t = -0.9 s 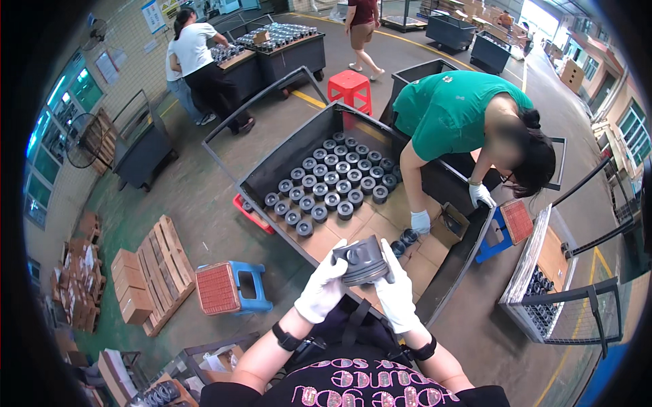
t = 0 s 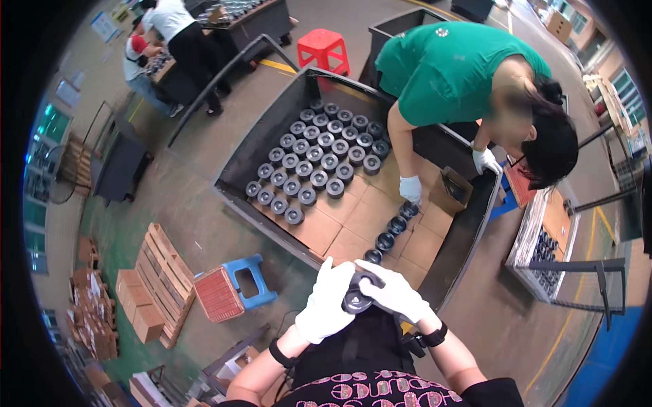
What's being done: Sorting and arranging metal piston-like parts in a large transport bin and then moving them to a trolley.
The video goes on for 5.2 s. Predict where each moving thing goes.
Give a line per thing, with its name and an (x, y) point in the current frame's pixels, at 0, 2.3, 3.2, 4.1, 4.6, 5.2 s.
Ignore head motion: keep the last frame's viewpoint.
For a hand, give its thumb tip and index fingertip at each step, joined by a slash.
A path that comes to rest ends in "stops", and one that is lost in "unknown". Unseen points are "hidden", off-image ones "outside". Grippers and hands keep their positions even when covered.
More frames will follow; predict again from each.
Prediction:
dark grey metal piston: (358, 292) hidden hidden hidden (351, 247) (351, 247)
dark grey metal piston: (335, 187) (344, 274) (354, 292) (365, 302) (351, 267) (364, 237)
left hand: (360, 299)/(355, 269) (336, 257)/(339, 257) (317, 296)/(321, 268) (371, 307)/(338, 269) (345, 285)/(334, 252) (297, 271)/(295, 259)
right hand: (365, 283)/(360, 263) (355, 289)/(345, 270) (367, 291)/(368, 255) (374, 272)/(354, 249) (351, 268)/(346, 261) (375, 236)/(378, 238)

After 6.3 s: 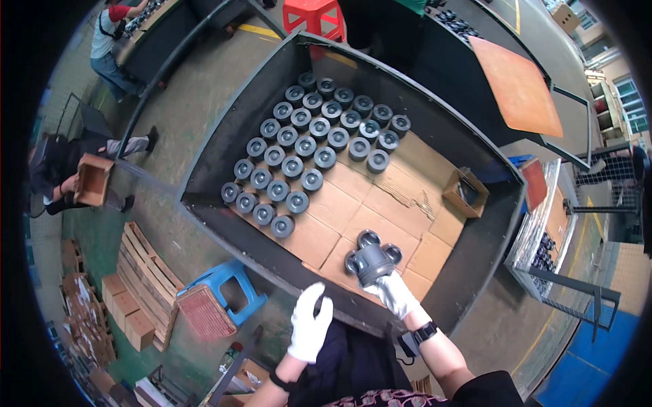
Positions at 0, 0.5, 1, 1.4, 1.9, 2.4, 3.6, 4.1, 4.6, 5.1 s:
dark grey metal piston: (373, 265) (409, 388) (416, 382) (392, 396) (402, 378) (381, 304) (384, 220) stops
dark grey metal piston: (378, 160) (378, 160) (378, 160) (378, 160) (378, 160) (378, 160) (383, 163) (388, 227) (399, 380) (409, 377)
left hand: (328, 302)/(321, 289) (387, 373)/(393, 355) outside/(389, 378) (375, 390)/(407, 356) (411, 393)/(396, 392) (371, 333)/(365, 302) (279, 312)/(274, 297) (325, 305)/(320, 291) (381, 341)/(377, 330) (372, 350)/(371, 350)
right hand: (375, 279)/(370, 260) (405, 388)/(403, 344) (415, 374)/(423, 344) (405, 404)/(439, 393) (434, 351)/(397, 336) (382, 297)/(376, 283) (381, 168)/(379, 169) (383, 249)/(379, 234) (389, 353)/(383, 341) (401, 360)/(402, 333)

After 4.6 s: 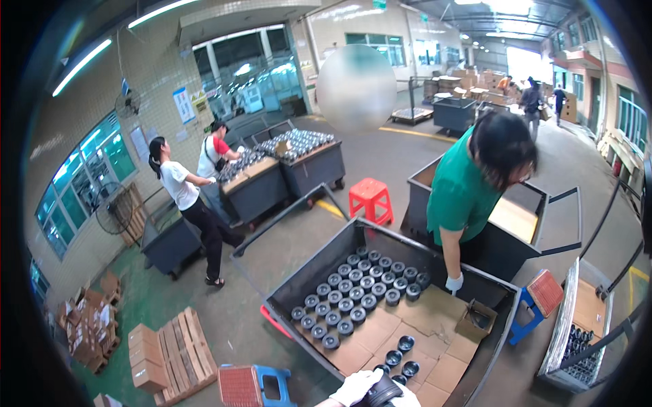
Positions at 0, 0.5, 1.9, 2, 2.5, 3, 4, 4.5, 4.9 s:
dark grey metal piston: (383, 393) (392, 393) (422, 367) (421, 367) (388, 379) (410, 382) (426, 358) (423, 350) (423, 350)
left hand: (378, 381)/(378, 380) (370, 385)/(370, 387) (383, 377)/(385, 357) (383, 384)/(391, 362) (387, 377)/(398, 367) (409, 392)/(395, 360) (331, 367)/(333, 352) (336, 365)/(338, 356) (333, 365)/(337, 356)
right hand: (383, 391)/(380, 385) (393, 398)/(395, 380) (414, 380)/(420, 360) (419, 378)/(424, 359) (393, 393)/(413, 365) (425, 367)/(409, 356) (431, 359)/(434, 358) (400, 350)/(402, 348) (402, 351)/(403, 347)

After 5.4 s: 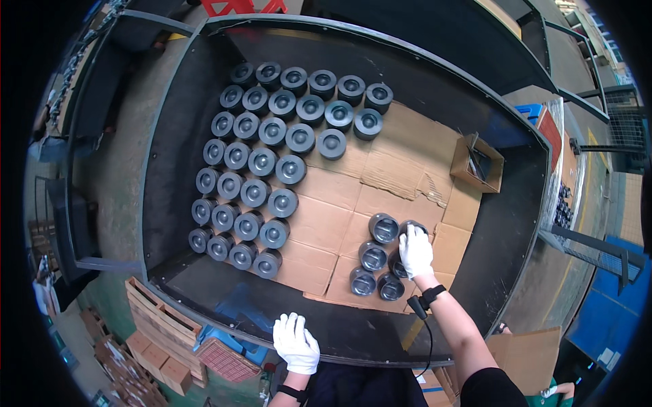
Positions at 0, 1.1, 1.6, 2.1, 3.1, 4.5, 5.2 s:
dark grey metal piston: (331, 143) (403, 297) outside outside outside hidden (400, 201)
dark grey metal piston: (368, 123) (368, 123) (368, 123) (368, 123) (368, 123) (372, 123) (364, 307)
left hand: (305, 333)/(300, 319) (313, 325)/(306, 314) outside outside outside (291, 330)/(284, 317) (317, 312)/(313, 304)
right hand: (403, 235)/(410, 227) (403, 307)/(397, 287) outside/(477, 393) outside/(504, 405) (473, 401)/(449, 391) (373, 122)/(372, 134) (385, 299)/(371, 269)

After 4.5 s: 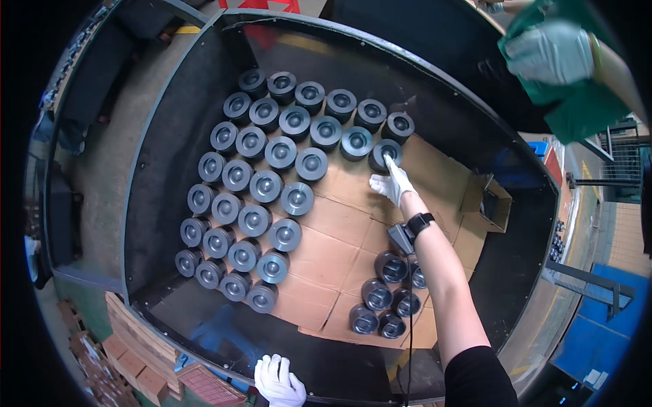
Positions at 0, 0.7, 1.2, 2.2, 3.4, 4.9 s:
dark grey metal piston: (386, 155) (380, 358) outside hidden outside hidden
left hand: (289, 373)/(282, 359) (320, 357)/(314, 347) outside unknown
right hand: (386, 153)/(381, 164) (396, 347)/(382, 317) outside outside outside/(410, 405) (361, 210)/(362, 225)

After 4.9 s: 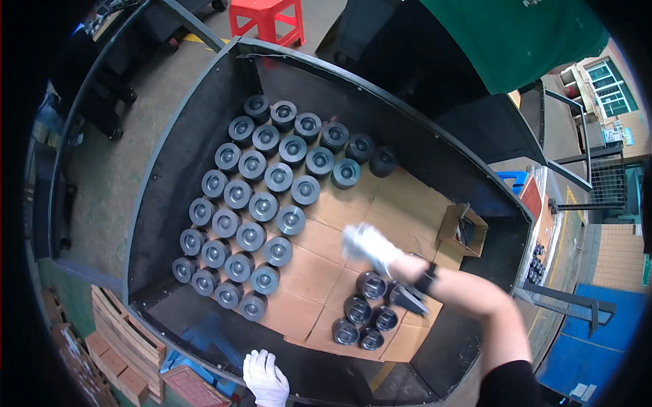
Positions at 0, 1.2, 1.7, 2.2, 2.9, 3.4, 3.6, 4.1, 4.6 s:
dark grey metal piston: (346, 173) (373, 390) outside outside outside hidden hidden outside (429, 258)
left hand: (275, 368)/(271, 357) (315, 358)/(311, 346) outside unknown
right hand: (347, 234)/(347, 247) (399, 362)/(383, 331) outside outside outside outside outside outside (432, 255)/(431, 242)

